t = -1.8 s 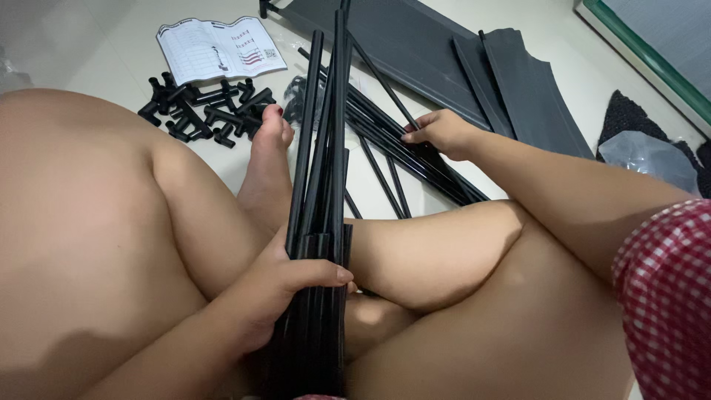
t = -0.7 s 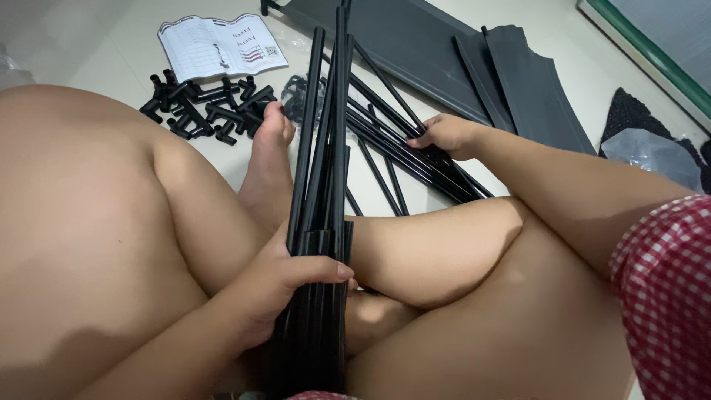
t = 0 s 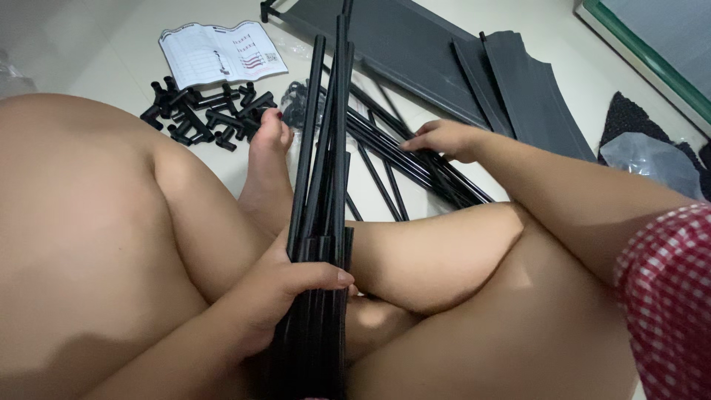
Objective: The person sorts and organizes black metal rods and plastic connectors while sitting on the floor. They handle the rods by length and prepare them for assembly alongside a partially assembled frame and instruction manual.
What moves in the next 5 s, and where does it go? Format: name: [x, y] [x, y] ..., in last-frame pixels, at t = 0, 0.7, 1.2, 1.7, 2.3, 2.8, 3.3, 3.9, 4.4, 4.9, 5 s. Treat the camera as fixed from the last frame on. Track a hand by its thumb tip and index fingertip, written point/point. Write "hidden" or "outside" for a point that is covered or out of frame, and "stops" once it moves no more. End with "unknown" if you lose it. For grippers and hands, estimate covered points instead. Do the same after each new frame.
bunch of long black rods: [409, 156] [404, 155] [400, 157] [385, 138] [383, 154] [369, 136] [382, 137] [388, 149] [387, 152] stops
right hand: [402, 147]/[416, 145] [398, 172]/[408, 142] [372, 153]/[374, 120] [309, 199]/[306, 189] [357, 148]/[358, 127] [323, 179]/[323, 183] [320, 195]/[317, 192] [381, 135]/[389, 124] [380, 131]/[389, 126] [368, 147]/[376, 138] [364, 146]/[374, 136]

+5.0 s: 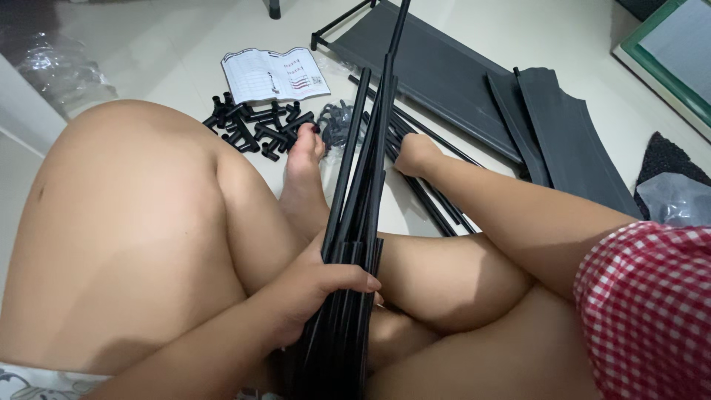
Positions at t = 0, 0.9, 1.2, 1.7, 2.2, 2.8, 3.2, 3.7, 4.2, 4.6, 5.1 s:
bundle of mixed-length black rods: [352, 233] [352, 230] [352, 233] [353, 242] [360, 249] [373, 260] [372, 253] [380, 254] [383, 259] stops
bunch of long black rods: [420, 176] [444, 189] stops
long black rod: hidden hidden [524, 99] [481, 240] [429, 198] [419, 210] [410, 205] [419, 205] [421, 211] [421, 210] [431, 214]
short black rod: hidden [466, 137] [577, 51] [607, 94] [506, 109] [476, 125] [471, 126] [475, 121] [483, 112] [481, 112] [484, 117]
left hand: [372, 280]/[372, 245] [369, 278]/[372, 240] [370, 278]/[373, 248] [370, 288]/[372, 261] [373, 300]/[382, 267] [394, 319]/[389, 291] [386, 311]/[386, 293] [387, 305]/[407, 311] [378, 315]/[415, 261] [387, 317]/[410, 283] [370, 318]/[418, 270]
right hand: [398, 166]/[408, 157] [423, 119]/[427, 123] outside/[551, 6] [633, 37]/[618, 24] [490, 62]/[486, 62] [457, 82]/[461, 90] [460, 64]/[439, 82] [467, 65]/[441, 53] [454, 61]/[457, 74] [459, 66]/[433, 51] [474, 74]/[427, 48]

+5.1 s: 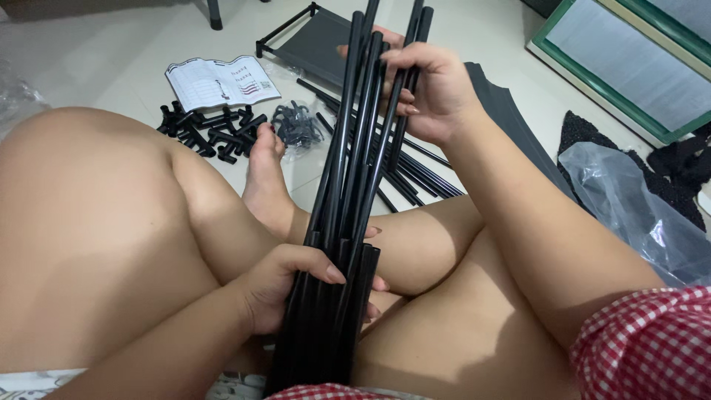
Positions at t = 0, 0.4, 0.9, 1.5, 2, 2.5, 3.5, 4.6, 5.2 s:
bundle of mixed-length black rods: [337, 228] [333, 230] [329, 232] [319, 226] stops
bunch of long black rods: [398, 168] [398, 168] [398, 168] [384, 154] [382, 155] [384, 159] stops
long black rod: [374, 178] [452, 149] [582, 96] hidden hidden hidden hidden hidden hidden
left hand: [332, 274]/[372, 233] [345, 275]/[365, 235] [342, 270]/[358, 230] stops
right hand: [393, 54]/[353, 37] outside/[553, 11] [600, 33]/[598, 39] [383, 153]/[391, 141] [392, 164]/[399, 154] [392, 173]/[404, 159] [386, 168]/[402, 157] [398, 165]/[407, 153] [408, 160]/[415, 159]

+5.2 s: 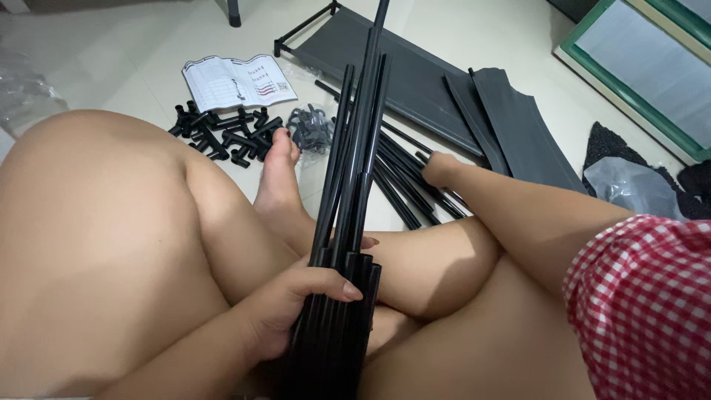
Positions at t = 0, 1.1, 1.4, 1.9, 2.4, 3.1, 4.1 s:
bundle of mixed-length black rods: [339, 244] [340, 245] [339, 244] [339, 245] [337, 244] [345, 248] [209, 270]
short black rod: [442, 181] [450, 177] [449, 173] [451, 182] [459, 149] [399, 326] hidden
left hand: [349, 288]/[373, 246] [347, 286]/[373, 246] [348, 286]/[371, 246] [348, 287]/[374, 247] [348, 287]/[372, 246] [355, 293]/[375, 291] [115, 183]/[284, 278]
right hand: [427, 168]/[434, 168] [420, 171]/[425, 169] [421, 166]/[429, 159] [425, 173]/[438, 173] [434, 125]/[437, 133] [411, 268]/[376, 279] [141, 324]/[156, 266]

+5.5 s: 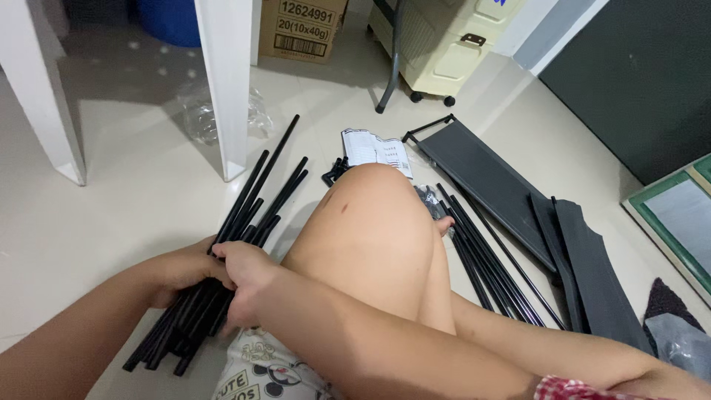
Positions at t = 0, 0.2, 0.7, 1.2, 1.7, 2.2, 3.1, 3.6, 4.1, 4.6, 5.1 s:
bundle of mixed-length black rods: [220, 261] [220, 260] [218, 259] [223, 249] [237, 236] hidden hidden hidden hidden hidden hidden
gray fabric panel with rod: [594, 278] [594, 278] [594, 278] [594, 278] [594, 278] [594, 278] [613, 266] [656, 234] [577, 212] [543, 233] [580, 194]
left hand: [235, 282]/[239, 262] [241, 275]/[230, 237] [236, 296]/[207, 227] [242, 299]/[221, 228] [233, 306]/[224, 226] [382, 165]/[371, 137] [493, 243]/[488, 237] [514, 216]/[478, 221] [522, 210]/[511, 225] [501, 204]/[497, 205] [521, 182]/[505, 189]
right hand: [216, 249]/[226, 281] [214, 250]/[213, 276] [218, 248]/[242, 284] [216, 247]/[234, 273] [227, 258]/[194, 272] [538, 263]/[527, 266] [597, 297]/[605, 299] outside/[705, 220] [680, 211]/[662, 211] [599, 230]/[601, 230] [664, 213]/[673, 198]

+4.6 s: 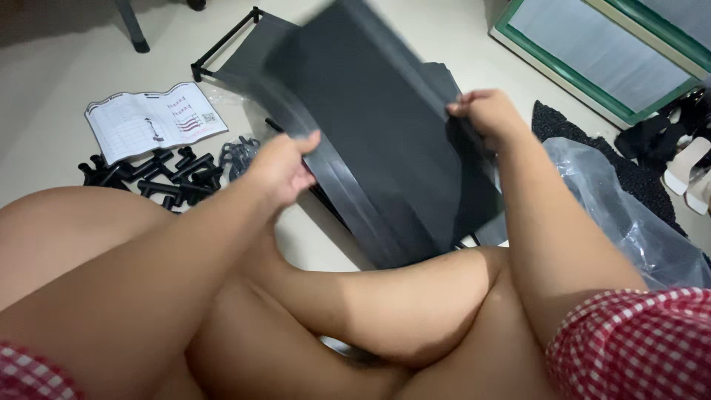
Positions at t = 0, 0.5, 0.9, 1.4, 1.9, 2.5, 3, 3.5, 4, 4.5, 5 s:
gray fabric panel with rod: [383, 144] [393, 84] [395, 37] [361, 134] [335, 132] [331, 131] [327, 126] [330, 116] [318, 101] [312, 107] [313, 111]
long black rod: [384, 171] [384, 171] [384, 171] [384, 171] [384, 171] [384, 171] [426, 213] [532, 195] [539, 235] [429, 364] [368, 323]
left hand: [317, 133]/[318, 133] [314, 99]/[299, 118] [278, 59]/[314, 67] [280, 118]/[262, 80] [270, 131]/[265, 130] [324, 172]/[324, 187] [314, 187]/[315, 196] [337, 192]/[341, 200] [341, 176]/[337, 197] [332, 155]/[330, 161] [336, 154]/[337, 162]
right hand: [448, 106]/[452, 104] [498, 63]/[506, 37] [522, 52]/[506, 50] [454, 91]/[438, 101] [434, 153]/[436, 150] [448, 178]/[447, 178] [445, 218]/[445, 218] [559, 215]/[568, 217] [582, 241]/[574, 254] outside [381, 179]/[374, 186]

